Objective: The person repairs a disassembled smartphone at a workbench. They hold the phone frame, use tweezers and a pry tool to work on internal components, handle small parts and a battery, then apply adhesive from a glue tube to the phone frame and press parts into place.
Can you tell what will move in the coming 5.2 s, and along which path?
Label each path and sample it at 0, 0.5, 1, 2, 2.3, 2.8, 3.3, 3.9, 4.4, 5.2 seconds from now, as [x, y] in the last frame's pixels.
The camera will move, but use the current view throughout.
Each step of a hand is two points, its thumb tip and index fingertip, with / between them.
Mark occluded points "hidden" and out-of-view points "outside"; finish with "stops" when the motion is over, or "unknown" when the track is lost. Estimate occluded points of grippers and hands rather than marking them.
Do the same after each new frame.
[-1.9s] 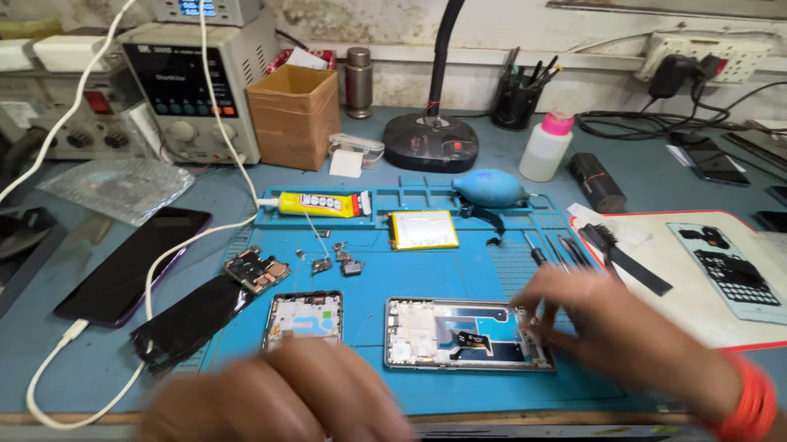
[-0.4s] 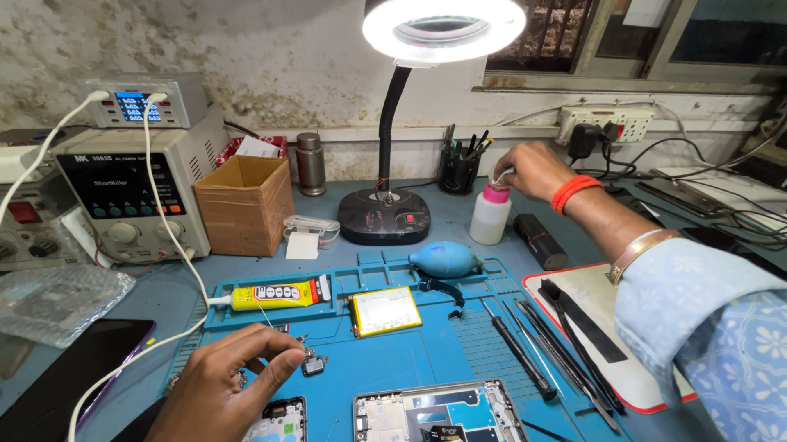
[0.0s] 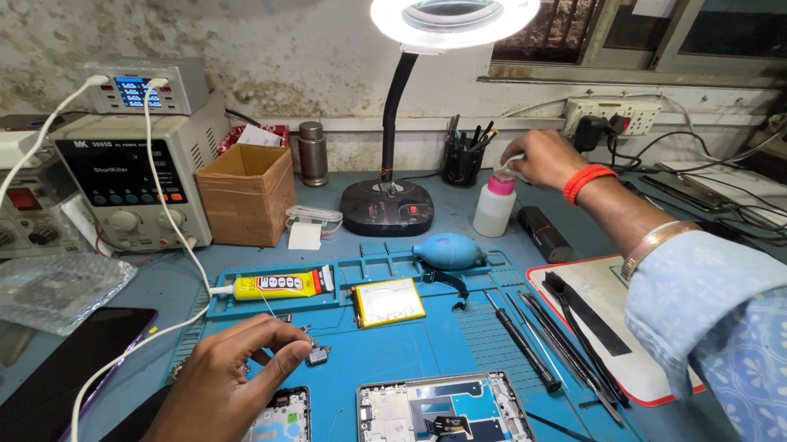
white cleaning cloth: [508, 167] [484, 192] [427, 368] [408, 401] [403, 397] [400, 384] [396, 376] [385, 413] [380, 417] [377, 422]
left hand: [304, 346]/[302, 352] [319, 342]/[312, 340] [333, 354]/[324, 350] outside/[370, 356] outside/[371, 352] outside/[368, 355] outside/[369, 360] outside/[367, 360] outside/[364, 365] outside/[361, 370]
right hand: [498, 165]/[487, 158] [479, 186]/[466, 191] [429, 383]/[408, 375] [419, 415]/[414, 391] [418, 403]/[421, 382] [409, 392]/[412, 369] [407, 392]/[406, 363] [398, 433]/[413, 412] [399, 434]/[399, 408] [395, 435]/[391, 411]

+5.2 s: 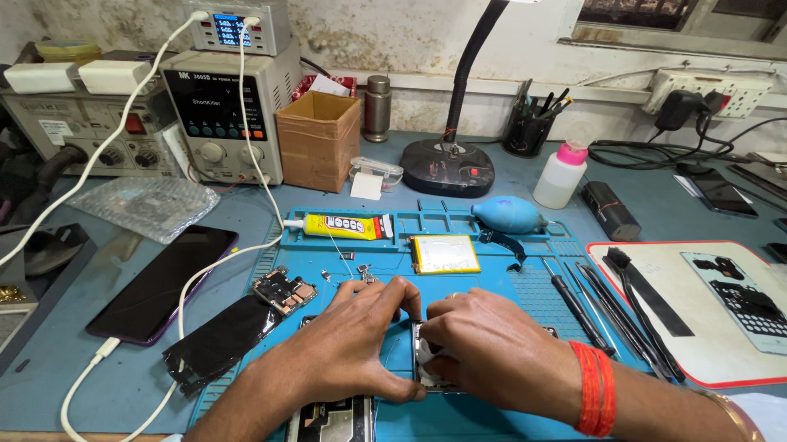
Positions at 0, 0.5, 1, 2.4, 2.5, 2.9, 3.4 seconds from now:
white cleaning cloth: [428, 357] [481, 261] [534, 260] [606, 242] [593, 244] stops
left hand: [413, 398]/[409, 316] [414, 400]/[408, 319] [415, 403]/[410, 320] [412, 406]/[410, 319] [411, 407]/[411, 319] [414, 407]/[412, 318] [406, 337]/[386, 324]
right hand: [437, 376]/[435, 356] [463, 287]/[468, 271] [517, 277]/[527, 267] [600, 239]/[605, 217] [596, 244]/[604, 210] [544, 294]/[539, 250] [555, 298]/[555, 293]

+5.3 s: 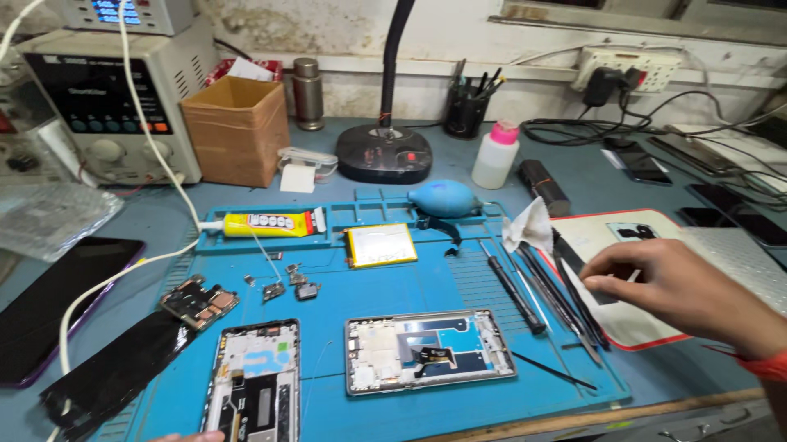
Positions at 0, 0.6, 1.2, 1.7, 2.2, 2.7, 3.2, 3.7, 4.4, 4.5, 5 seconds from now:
phone frame with black and grey inner plate: [255, 390] [293, 364] [353, 323] [349, 323] [359, 320] [351, 322] [355, 318] [358, 316] [342, 317] stops
black flat pry tool: [568, 295] [568, 295] [571, 303] [561, 294] [576, 99] [562, 106] [557, 97] [555, 109] [460, 198] [438, 233] [420, 267]
right hand: [584, 282]/[585, 277] [538, 264]/[546, 258] [536, 272]/[554, 275] [541, 277]/[555, 260] [575, 76]/[570, 84] [538, 89]/[553, 93] [534, 85]/[560, 80] [540, 88]/[545, 97] [468, 179]/[463, 175] [445, 213]/[439, 203] [425, 248]/[429, 229]

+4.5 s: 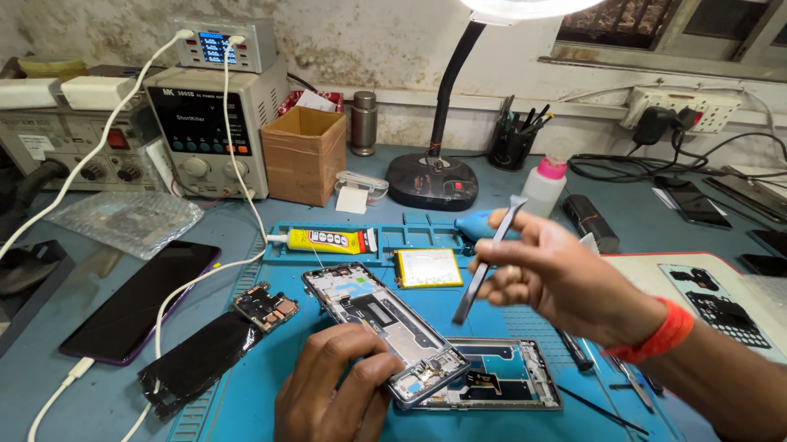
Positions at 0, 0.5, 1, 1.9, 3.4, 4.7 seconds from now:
phone frame with black and grey inner plate: [385, 333] [386, 332] [387, 331] [384, 329] [391, 334] [402, 340]
black flat pry tool: [487, 260] [470, 291] [468, 291] [471, 281] [616, 138] [473, 301]
left hand: [381, 377]/[390, 362] [386, 379]/[394, 363] [386, 379]/[395, 363] [382, 378]/[393, 365] [389, 402]/[379, 404] [389, 400]/[366, 408]
right hand: [492, 242]/[485, 232] [471, 274]/[475, 256] [464, 277]/[470, 260] [463, 275]/[469, 252] [597, 121]/[618, 120] [466, 298]/[471, 276]

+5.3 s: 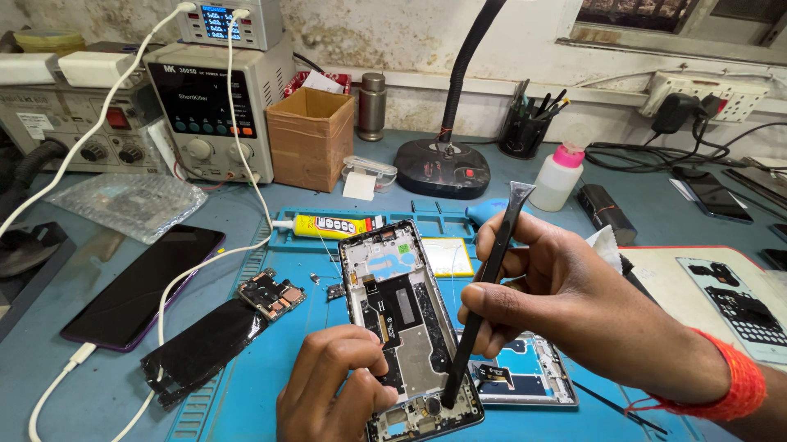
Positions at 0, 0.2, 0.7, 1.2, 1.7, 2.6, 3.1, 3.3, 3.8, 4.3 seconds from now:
phone frame with black and grey inner plate: [407, 330] [407, 330] [406, 331] [405, 332] [324, 364] [326, 394] [344, 414] stops
black flat pry tool: [486, 295] [486, 295] [486, 295] [507, 273] [622, 268] hidden hidden hidden [626, 316] [626, 316]
tiny phone component: hidden hidden hidden hidden [353, 272] [353, 272] [353, 272] [353, 272] [354, 271] [354, 251]
left hand: [394, 392]/[369, 397] [394, 392]/[368, 397] [394, 393]/[368, 397] [394, 390]/[370, 395] [296, 422]/[281, 410] outside/[303, 434] [304, 303]/[313, 275] [344, 271]/[347, 261] [347, 271]/[349, 266] [345, 254]/[348, 245]
right hand: [478, 292]/[480, 269] [477, 291]/[481, 271] [475, 295]/[480, 271] [502, 272]/[503, 248] [607, 251]/[596, 239] [571, 309]/[565, 276] [475, 287]/[465, 262] [441, 268]/[429, 250] [433, 264]/[430, 255] [430, 257]/[425, 251]

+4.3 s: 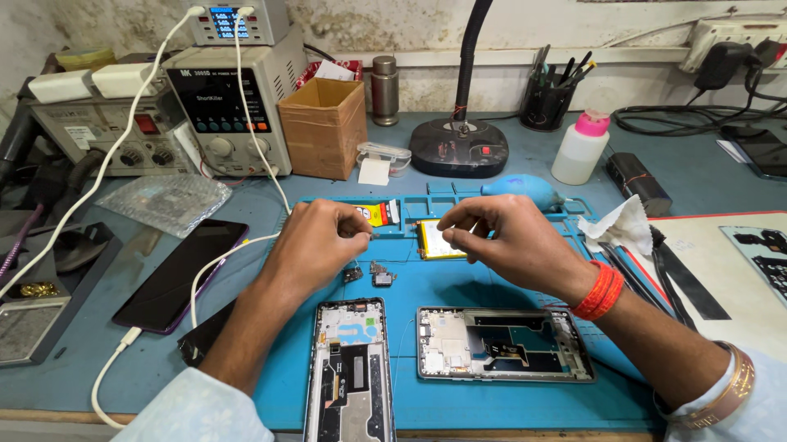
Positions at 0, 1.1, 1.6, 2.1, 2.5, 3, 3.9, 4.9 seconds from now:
tiny phone component: [370, 236] [418, 236] [421, 254] [427, 244] [426, 261] [423, 318] [424, 330] [422, 330]
left hand: [364, 240]/[367, 231] [406, 249]/[410, 240] [410, 271]/[413, 255] [424, 269]/[424, 245] [424, 284]/[421, 242] [406, 331]/[396, 307] [418, 353]/[410, 337] [417, 352]/[411, 334]
right hand: [446, 238]/[442, 233] [435, 241]/[425, 245] [456, 226]/[447, 223] [490, 236]/[488, 231] [440, 261]/[424, 250] [429, 315]/[426, 280] [430, 324]/[425, 284] [427, 326]/[424, 287]

